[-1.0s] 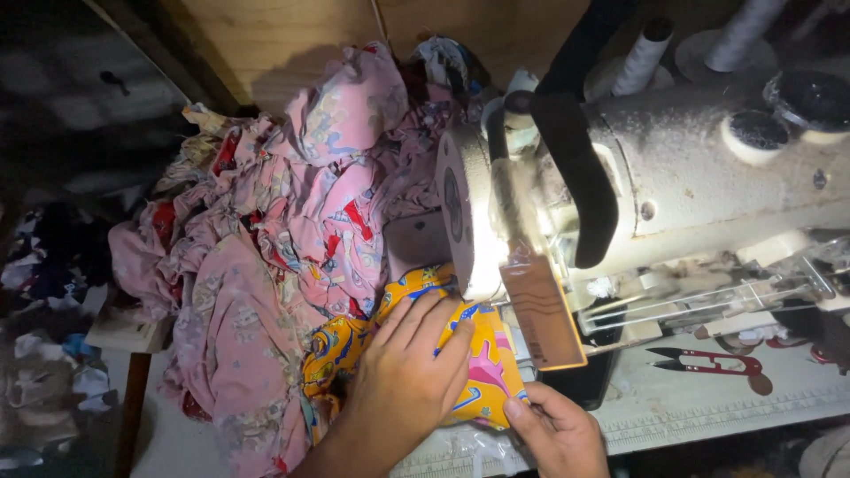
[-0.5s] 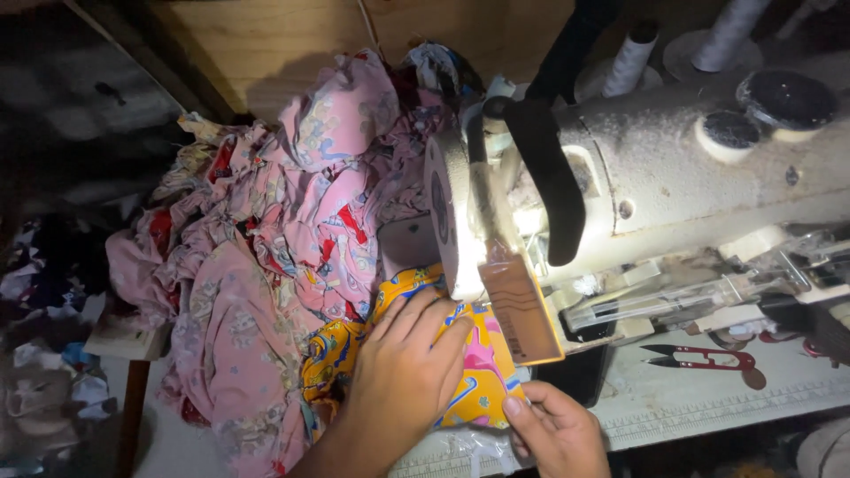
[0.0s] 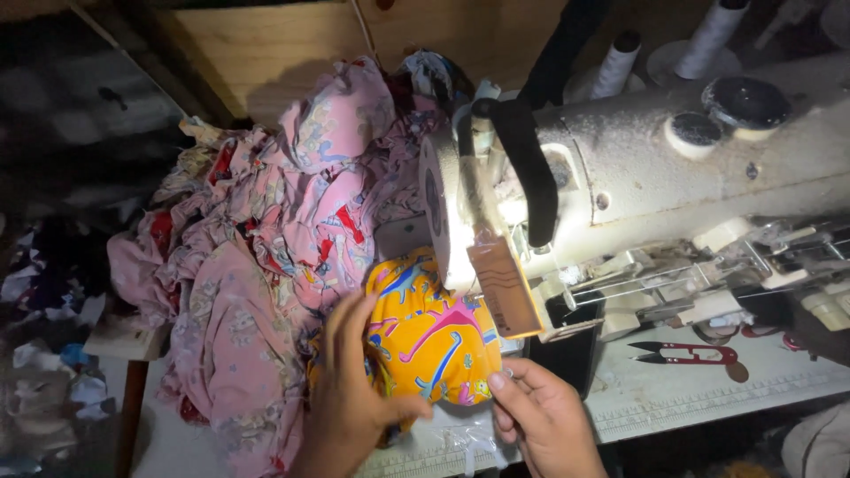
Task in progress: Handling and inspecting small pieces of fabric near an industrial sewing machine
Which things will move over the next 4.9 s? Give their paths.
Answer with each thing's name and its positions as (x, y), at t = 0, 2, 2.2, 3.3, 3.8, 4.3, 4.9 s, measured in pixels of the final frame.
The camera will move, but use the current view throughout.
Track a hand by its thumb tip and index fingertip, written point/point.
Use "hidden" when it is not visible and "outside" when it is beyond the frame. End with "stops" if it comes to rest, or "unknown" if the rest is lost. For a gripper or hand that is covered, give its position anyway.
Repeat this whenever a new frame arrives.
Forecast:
yellow dinosaur-print fabric piece: (425, 339) (407, 385) (402, 379) (355, 358) (353, 365) (347, 324) (377, 338)
left hand: (423, 393)/(378, 298) (277, 428)/(280, 423) (281, 415)/(285, 424) (450, 295)/(440, 305) (445, 298)/(435, 303) (411, 269)/(398, 245) (420, 353)/(389, 320)
right hand: (491, 378)/(478, 372) (493, 420)/(495, 407) (490, 411)/(489, 396) (764, 428)/(727, 394) unknown

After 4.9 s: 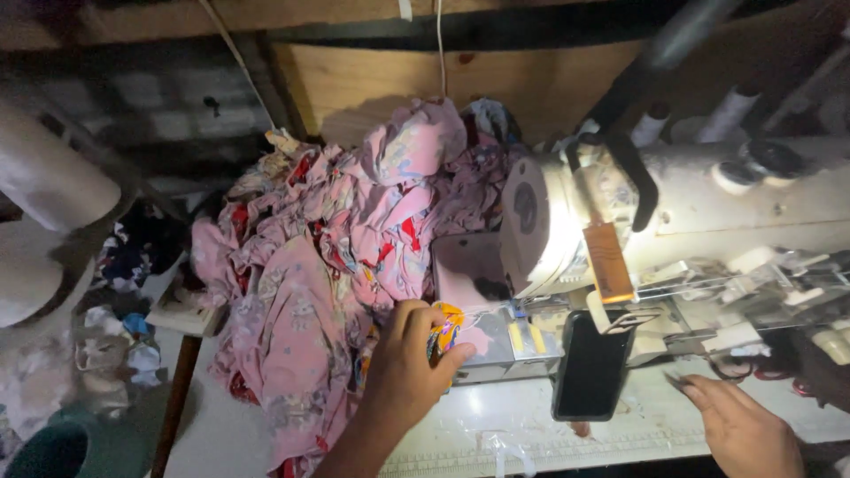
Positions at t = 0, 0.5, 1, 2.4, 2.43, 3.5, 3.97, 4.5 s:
yellow dinosaur-print fabric piece: (432, 332) (427, 355) (416, 356) (402, 372) (402, 373) (403, 381) (417, 385) (419, 393)
red thread snips: (684, 385) (497, 333) (509, 354) (519, 406) (519, 407) (539, 418) (519, 407) (699, 412)
left hand: (468, 350)/(444, 317) (428, 348)/(412, 368) (436, 376)/(425, 387) (457, 387)/(452, 389) (457, 387)/(452, 389) (478, 386)/(483, 386) (493, 410)/(492, 403) outside
right hand: (698, 396)/(692, 382) (492, 339)/(500, 317) (493, 360)/(502, 328) (504, 414)/(509, 389) (503, 415)/(506, 391) (513, 405)/(507, 415) (513, 416)/(521, 395) (683, 407)/(693, 387)

